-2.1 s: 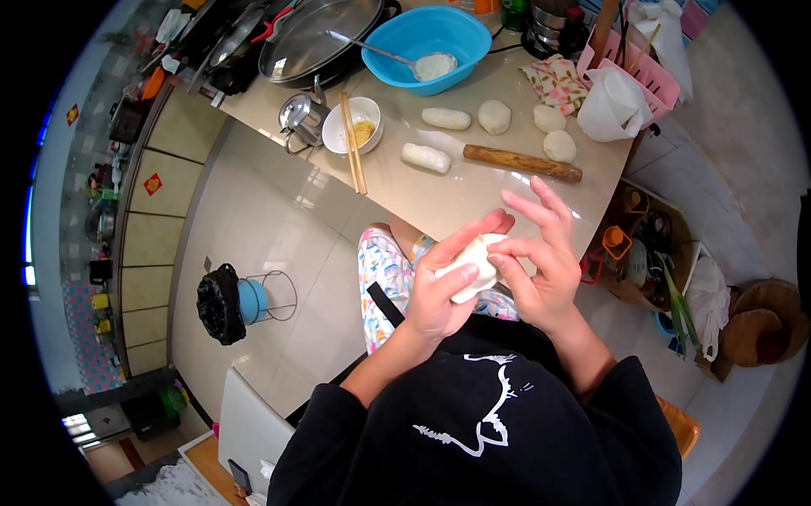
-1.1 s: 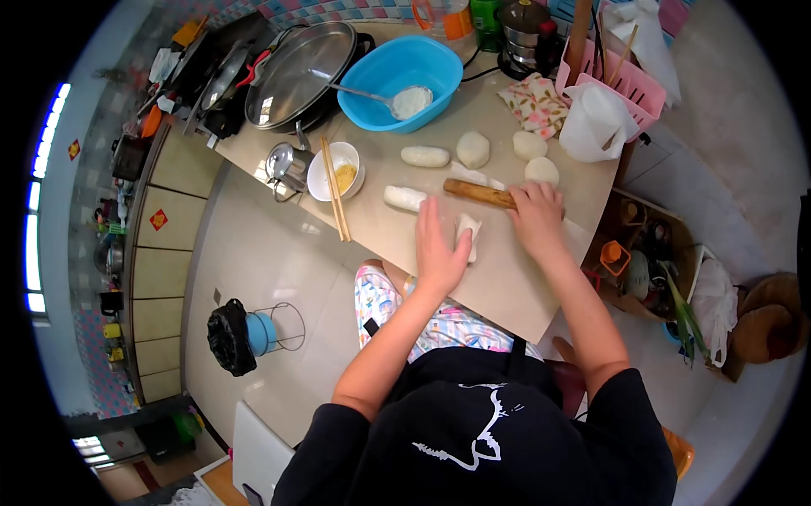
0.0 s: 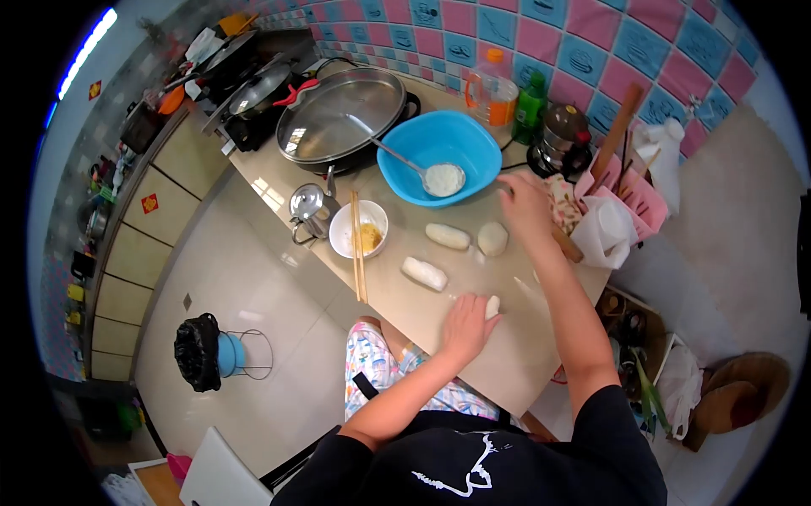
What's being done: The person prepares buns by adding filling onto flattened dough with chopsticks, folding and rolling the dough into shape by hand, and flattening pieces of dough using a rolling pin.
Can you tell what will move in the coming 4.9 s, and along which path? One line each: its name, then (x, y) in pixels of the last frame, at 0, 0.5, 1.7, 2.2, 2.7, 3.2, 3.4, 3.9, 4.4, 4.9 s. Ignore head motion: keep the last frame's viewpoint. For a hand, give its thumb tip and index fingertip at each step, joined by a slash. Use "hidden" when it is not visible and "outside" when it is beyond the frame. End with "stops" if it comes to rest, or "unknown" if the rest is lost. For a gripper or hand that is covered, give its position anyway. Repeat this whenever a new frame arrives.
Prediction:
white dough roll: (492, 306) (458, 301) (480, 317) (502, 325) (507, 342) (491, 302) (482, 314) (481, 297) (482, 314) (485, 312)
left hand: (493, 320)/(485, 302) (460, 289)/(463, 286) (469, 322)/(467, 300) (433, 326)/(431, 309) (440, 334)/(440, 318) (455, 313)/(462, 306) (461, 292)/(488, 286) (473, 273)/(484, 254) (487, 303)/(517, 283) (472, 299)/(502, 289)
right hand: (502, 195)/(502, 178) (444, 186)/(438, 178) (488, 317)/(493, 291) (487, 371)/(495, 339) (484, 371)/(491, 345) (498, 316)/(496, 296) (485, 334)/(490, 308) (491, 320)/(497, 284) (485, 326)/(493, 283) (486, 322)/(505, 286)

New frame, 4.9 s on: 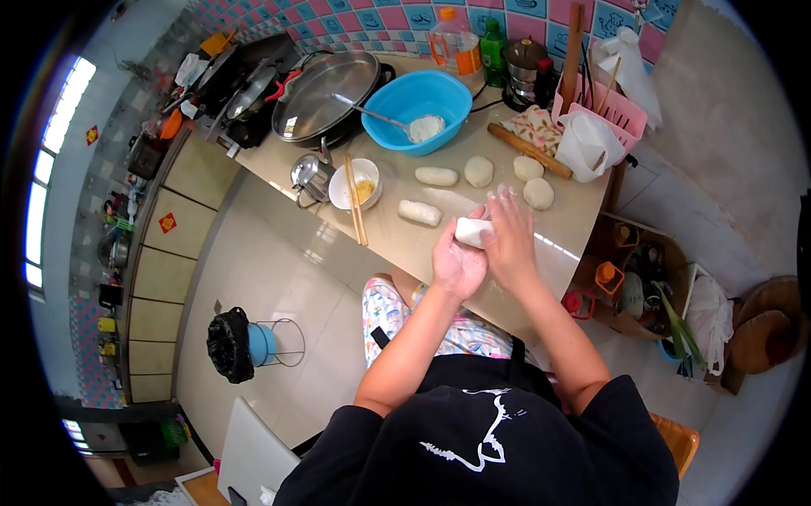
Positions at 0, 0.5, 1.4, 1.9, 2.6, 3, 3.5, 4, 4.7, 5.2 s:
white dough roll: (474, 231) (456, 242) (445, 217) (429, 196) stops
round piece of white dough: (479, 171) (479, 171) (479, 171) (472, 169) (484, 235) (488, 237) (493, 240) (502, 253) stops
wooden rolling pin: (530, 149) (530, 149) (530, 149) (530, 149) (530, 149) (527, 146) (537, 184) (500, 271) (498, 271) (509, 217)
left hand: (455, 217)/(484, 205) (432, 202)/(456, 190) (409, 229)/(442, 217) (414, 232)/(416, 227) (459, 236)/(452, 223) (526, 228)/(511, 191) (487, 232)/(480, 213) (471, 258)/(453, 226) (480, 288)/(472, 247) (506, 181)/(499, 154)
right hand: (472, 237)/(485, 201) (462, 262)/(466, 222) (454, 229)/(451, 207) (462, 177)/(463, 158) (500, 223)/(504, 213) (545, 159)/(541, 149) (550, 220)/(555, 195) (524, 293)/(523, 265) (511, 291)/(531, 254) (524, 190)/(545, 162)

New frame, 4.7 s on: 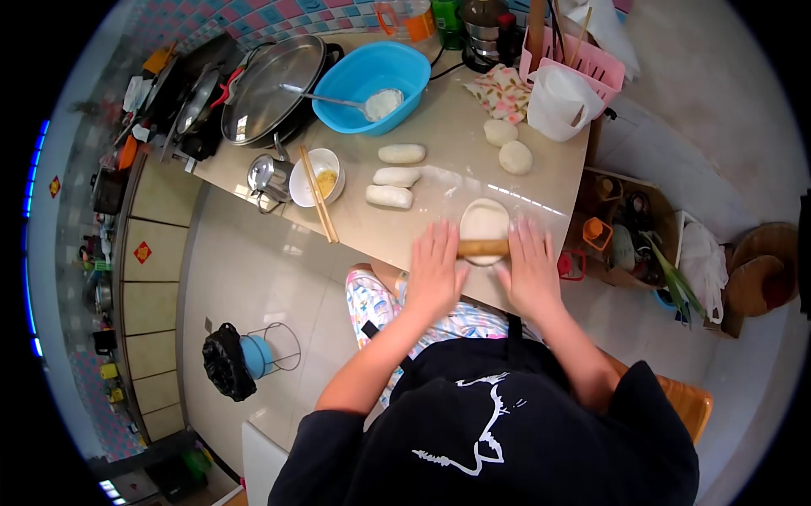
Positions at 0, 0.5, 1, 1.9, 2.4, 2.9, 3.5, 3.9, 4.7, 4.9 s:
round piece of white dough: (484, 231) (484, 231) (481, 242) (489, 232) (489, 232) (485, 236) (500, 244) (487, 247) stops
wooden rolling pin: (483, 248) (488, 187) (483, 230) (493, 216) (500, 259) (494, 211) (497, 298) (486, 245) (487, 231) (495, 217)
left hand: (466, 269)/(451, 227) (478, 149)/(467, 121) (486, 204)/(486, 185) (480, 191)/(463, 159) (487, 302)/(474, 255) (495, 199)/(492, 183) (484, 229)/(477, 220) (469, 238)/(460, 205) (471, 230)/(453, 191) (472, 213)/(464, 186)
right hand: (500, 268)/(516, 226) (499, 157)/(519, 124) (498, 249)/(505, 226) (503, 200)/(513, 166) (511, 283)/(537, 244) (504, 217)/(519, 186) (527, 303)/(518, 285) (498, 261)/(507, 225) (501, 230)/(519, 191) (513, 203)/(524, 178)

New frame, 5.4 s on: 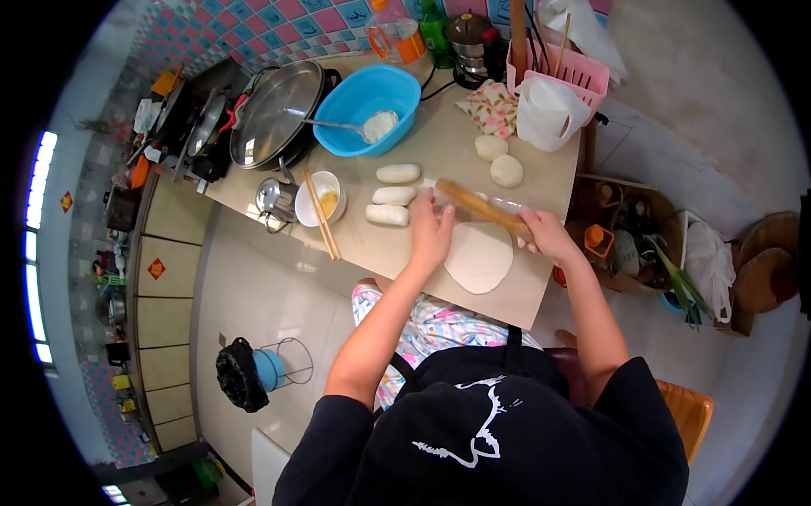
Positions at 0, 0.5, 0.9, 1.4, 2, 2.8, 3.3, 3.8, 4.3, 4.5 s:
wooden rolling pin: (490, 211) (544, 211) (533, 224) (475, 239) (485, 236) (468, 190) (458, 182) (467, 184) stops
white bowl of filling: (321, 200) (321, 200) (321, 200) (321, 200) (321, 200) (321, 200) (321, 200) (318, 197) (340, 218) (380, 229)
pair of wooden chopsticks: (321, 215) (321, 215) (321, 215) (321, 215) (321, 215) (321, 215) (321, 215) (319, 214) (370, 215) (429, 240)
left hand: (452, 210)/(436, 193) (482, 247)/(477, 236) (448, 263)/(446, 254) (459, 220)/(446, 187) (466, 227)/(448, 192) (480, 260)/(467, 227) (400, 266)/(402, 259) (318, 223)/(326, 219) (339, 244)/(326, 229) (373, 261)/(357, 235)
right hand: (517, 210)/(511, 224) (552, 237)/(541, 244) (546, 254)/(551, 238) (485, 227)/(496, 192) (498, 225)/(509, 186) (488, 207)/(485, 194) (479, 201)/(473, 184) (330, 233)/(314, 228) (346, 218)/(349, 215) (411, 236)/(418, 234)

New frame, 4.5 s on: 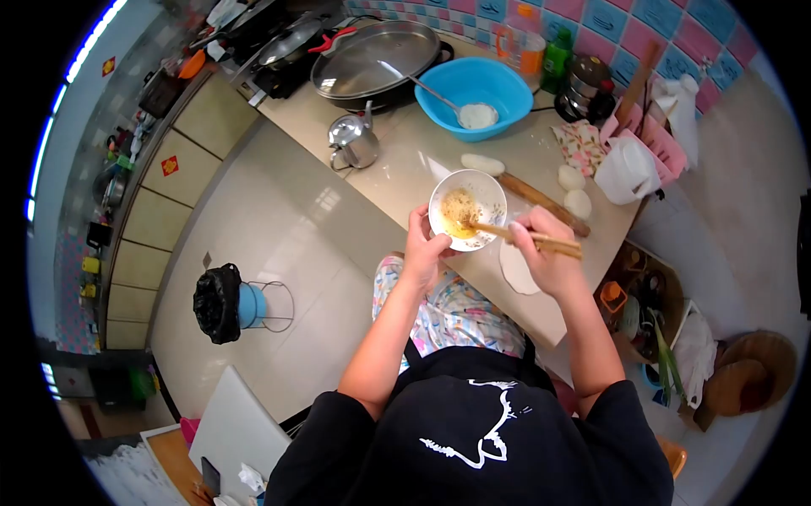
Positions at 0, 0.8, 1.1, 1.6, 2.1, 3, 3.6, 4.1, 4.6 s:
white bowl of filling: (468, 210) (532, 236) (531, 231) (526, 233) (529, 234) (525, 234) (502, 222) (513, 226) (496, 226)
pair of wooden chopsticks: (525, 238) (588, 236) (578, 241) (583, 242) (578, 242) (572, 250) (585, 273) (587, 266) (593, 259)
left hand: (447, 237)/(435, 206) (510, 253)/(508, 224) (514, 254)/(499, 214) (518, 264)/(493, 220) (522, 266)/(497, 221) (520, 268)/(493, 223) (501, 251)/(469, 223) (505, 248)/(487, 232) (479, 239)/(486, 238)
right hand: (516, 228)/(521, 229) (580, 219)/(577, 236) (571, 225)/(572, 240) (576, 222)/(576, 242) (570, 225)/(575, 239) (565, 237)/(569, 248) (593, 260)/(583, 266) (601, 260)/(593, 259) (618, 259)/(608, 259)

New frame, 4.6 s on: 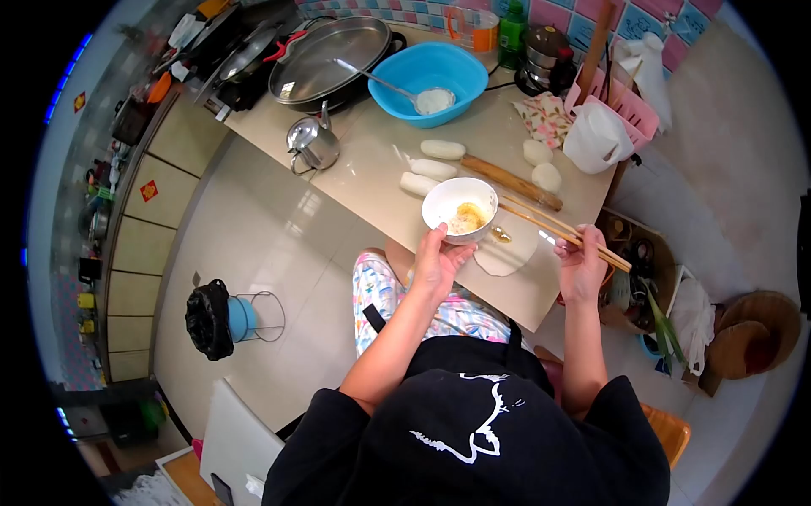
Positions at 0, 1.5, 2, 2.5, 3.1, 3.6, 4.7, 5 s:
white bowl of filling: (459, 210) (421, 188) (361, 164) stops
pair of wooden chopsticks: (565, 233) (522, 225) (370, 171) (361, 172) stops
left hand: (442, 225)/(452, 223) (408, 209)/(411, 200) (358, 184)/(356, 176) (340, 208)/(344, 208) (465, 224)/(464, 204) (471, 215)/(481, 195) (480, 243)/(474, 237) (487, 245)/(483, 237)
right hand: (593, 230)/(581, 231) (530, 230)/(527, 218) (370, 191)/(362, 173) (427, 221)/(412, 191) (511, 238)/(514, 231) (535, 219)/(539, 208) (539, 257)/(543, 255) (521, 272)/(523, 270)

